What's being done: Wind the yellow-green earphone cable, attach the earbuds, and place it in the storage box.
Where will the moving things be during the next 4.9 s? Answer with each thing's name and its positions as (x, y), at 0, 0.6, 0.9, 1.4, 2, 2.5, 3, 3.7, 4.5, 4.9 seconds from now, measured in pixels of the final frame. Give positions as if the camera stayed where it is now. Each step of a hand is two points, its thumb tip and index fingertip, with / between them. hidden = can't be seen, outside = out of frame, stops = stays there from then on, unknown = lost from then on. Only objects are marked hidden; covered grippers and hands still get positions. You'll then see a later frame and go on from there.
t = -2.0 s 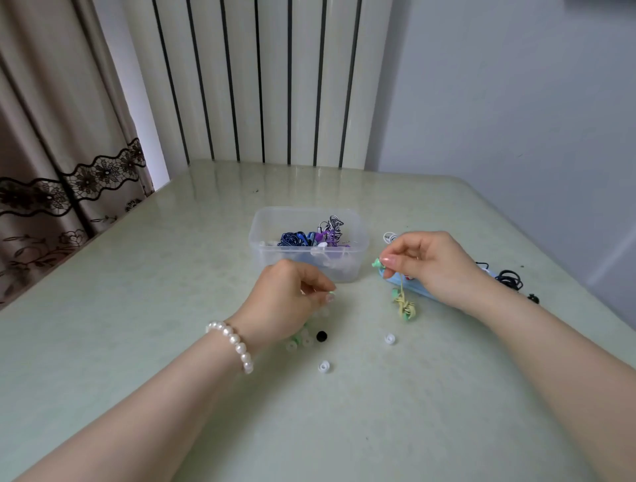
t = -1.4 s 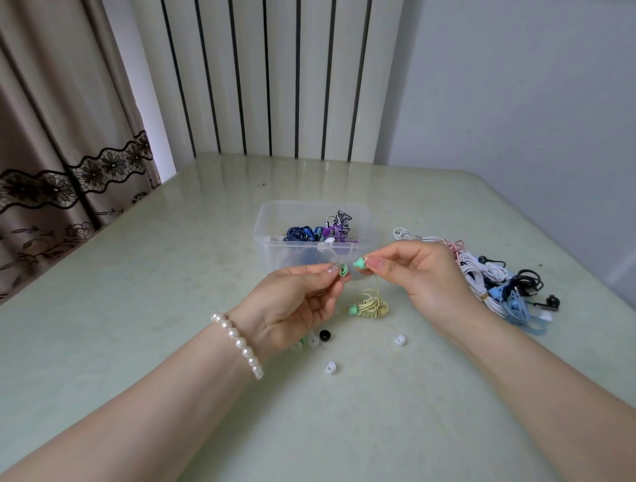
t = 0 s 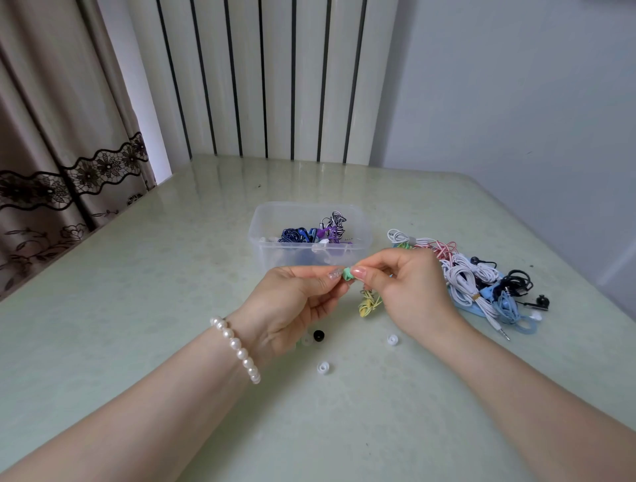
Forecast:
yellow-green earphones: (370, 302) (368, 308) (369, 309) (362, 306) (371, 283) (367, 289) (354, 316) (368, 311) (371, 307) (365, 312)
green ear tip: (346, 273) (348, 262) (347, 260) (353, 247) (395, 208) (372, 234) (369, 303) (366, 300) hidden hidden
left hand: (341, 278)/(351, 274) (344, 272)/(355, 265) (338, 266)/(353, 262) (335, 277)/(341, 258) (354, 303)/(350, 291) (348, 289)/(350, 289) (346, 306)/(346, 296) (313, 263)/(313, 269) (306, 292)/(307, 294) (340, 288)/(341, 280)
right hand: (351, 269)/(348, 272) (358, 259)/(350, 261) (353, 259)/(346, 256) (364, 243)/(358, 251) (401, 213)/(386, 213) (387, 235)/(381, 232) (357, 280)/(366, 293) (357, 263)/(349, 261) (363, 262)/(354, 257) (357, 270)/(358, 266)

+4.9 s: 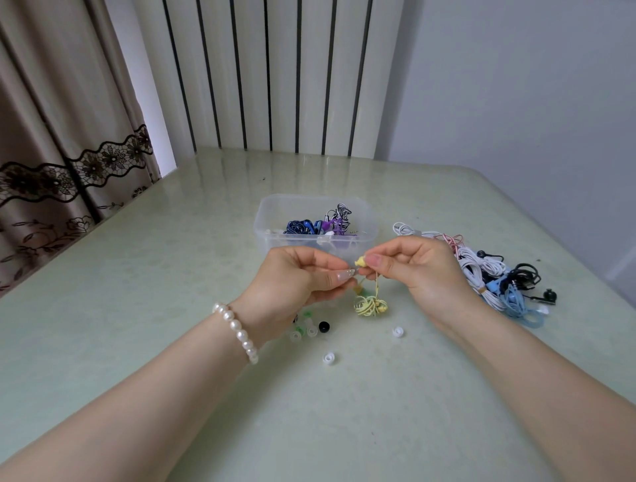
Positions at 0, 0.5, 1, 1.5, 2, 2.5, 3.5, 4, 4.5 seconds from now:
yellow-green earphones: (371, 304) (374, 307) (376, 307) (380, 304) (376, 307) (375, 303) (381, 300) (386, 297) (382, 250)
green ear tip: (352, 274) (347, 279) (349, 280) (353, 274) (356, 267) (359, 262) (367, 258) (370, 254) (371, 197)
left hand: (345, 280)/(347, 272) (351, 289)/(352, 277) (350, 291)/(353, 276) (348, 288)/(350, 267) (347, 284)/(354, 265) (350, 274)/(358, 258) (353, 273)/(365, 255) (357, 275)/(368, 252) (326, 248)/(335, 237)
right hand: (363, 262)/(364, 257) (354, 273)/(356, 268) (355, 275)/(358, 271) (357, 271)/(361, 269) (360, 262)/(364, 261) (361, 260)/(365, 258) (369, 251)/(371, 252) (373, 244)/(378, 252) (377, 184)/(379, 194)

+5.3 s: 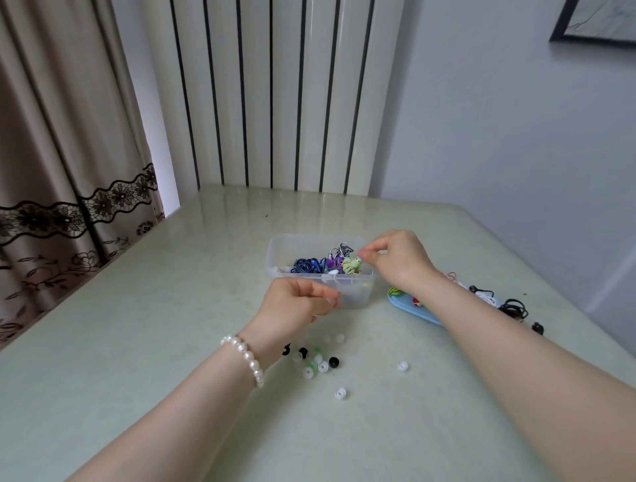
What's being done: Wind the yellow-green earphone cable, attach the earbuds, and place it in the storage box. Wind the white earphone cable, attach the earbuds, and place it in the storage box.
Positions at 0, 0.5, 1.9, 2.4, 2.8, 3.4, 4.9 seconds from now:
white earphones with tan band: hidden hidden (468, 309) (436, 281) (421, 286) (421, 283) (403, 377)
left hand: (330, 303)/(341, 298) (337, 326)/(343, 322) (343, 322)/(348, 324) (405, 356)/(408, 331) (398, 356)/(400, 356) (391, 328)/(389, 329) (364, 305)/(369, 317)
right hand: (359, 251)/(356, 253) (404, 359)/(393, 347) (457, 278)/(449, 261) (438, 253)/(443, 236) (427, 261)/(428, 246) (423, 266)/(426, 242) (383, 300)/(377, 300)

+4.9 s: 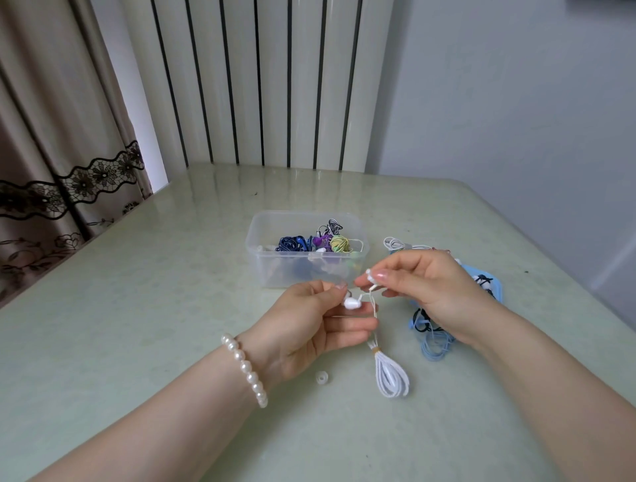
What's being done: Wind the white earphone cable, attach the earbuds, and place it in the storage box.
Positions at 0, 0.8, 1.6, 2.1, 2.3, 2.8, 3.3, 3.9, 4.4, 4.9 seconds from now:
white earphones with tan band: (384, 363) (400, 339) (408, 334) (408, 339) (403, 342) (402, 337) (399, 341) (395, 342) (388, 351) (390, 344)
white ear tip: hidden (349, 285) (356, 288) (356, 286) (354, 283) (359, 273) (362, 271) (365, 274) (370, 280) (374, 285)
left hand: (349, 285)/(354, 297) (348, 289)/(355, 282) (350, 292)/(362, 289) (349, 292)/(365, 290) (350, 289)/(364, 285) (345, 280)/(363, 278) (356, 281)/(371, 273) (360, 299)/(361, 299) (344, 285)/(353, 292) (323, 302)/(324, 296)
right hand: (369, 279)/(363, 279) (372, 279)/(368, 275) (357, 283)/(359, 281) (356, 281)/(360, 284) (354, 277)/(357, 281) (363, 267)/(362, 271) (367, 266)/(370, 272) (368, 266)/(367, 262) (346, 294)/(341, 280) (370, 270)/(363, 268)

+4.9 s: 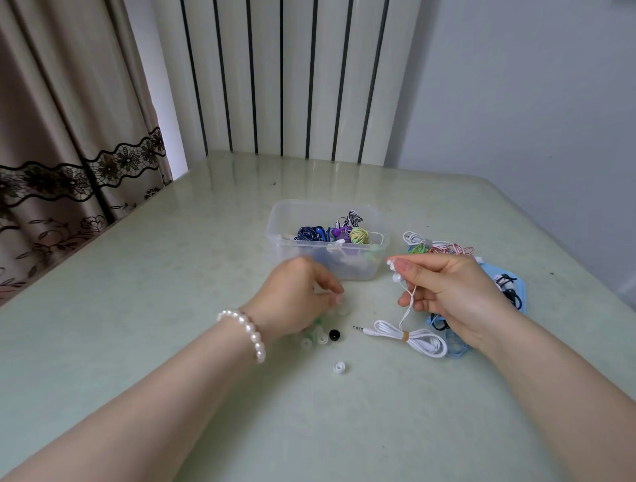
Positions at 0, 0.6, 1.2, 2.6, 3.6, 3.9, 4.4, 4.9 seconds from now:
white ear tip: (396, 278) (387, 298) hidden (392, 307) (381, 304) stops
left hand: (342, 293)/(342, 287) (352, 290)/(351, 292) (361, 288)/(371, 276) (363, 286)/(371, 284) (365, 276)/(372, 271) stops
right hand: (391, 263)/(384, 260) (382, 270)/(379, 274) (380, 270)/(372, 254) (374, 284)/(371, 281) (379, 273)/(370, 268) (383, 274)/(368, 269) (384, 272)/(372, 267) (377, 273)/(369, 270)

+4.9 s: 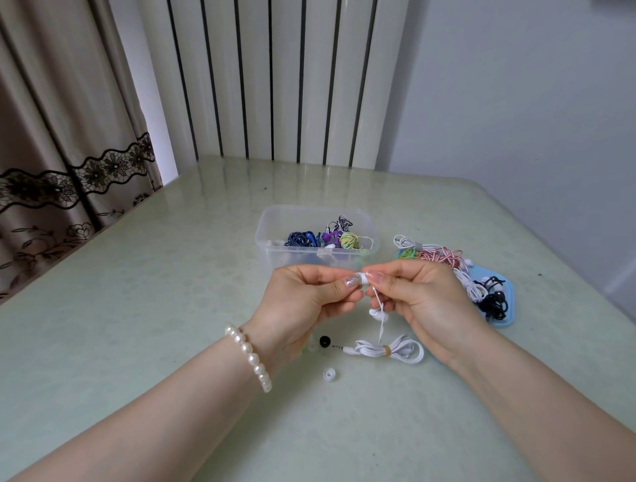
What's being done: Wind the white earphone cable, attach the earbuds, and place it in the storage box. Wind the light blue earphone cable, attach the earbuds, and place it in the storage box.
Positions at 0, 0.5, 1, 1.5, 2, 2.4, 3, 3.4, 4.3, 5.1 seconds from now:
white earphones with tan band: (389, 350) (389, 345) (385, 342) (363, 237) (305, 225) (307, 265) (312, 259) stops
light blue earphones: (442, 347) (442, 347) (442, 347) (442, 347) (442, 347) (442, 347) (442, 347) (455, 343) (474, 227) (404, 275)
white ear tip: (374, 312) (375, 310) (377, 308) (365, 198) (315, 199) hidden hidden hidden hidden hidden
white ear tip: (360, 279) (364, 275) (364, 275) (347, 152) (295, 163) (292, 246) stops
black earphones: hidden hidden hidden (437, 316) (437, 316) (437, 316) (437, 316) (437, 316) (447, 296) (423, 328)
left hand: (356, 284)/(361, 281) (359, 282)/(369, 280) (359, 286)/(372, 281) (309, 252)/(312, 255) (297, 295)/(301, 292) (299, 303)/(304, 301) (348, 314)/(344, 313) (346, 313)/(344, 313) (348, 295)/(347, 301) (354, 250)/(396, 280)
right hand: (366, 279)/(358, 275) (373, 278)/(358, 277) (373, 277)/(359, 277) (359, 156)/(353, 153) (303, 168)/(305, 167) (295, 237)/(291, 238) (439, 299)/(445, 294) (465, 353)/(448, 324) (475, 223)/(479, 230) (411, 269)/(414, 267)

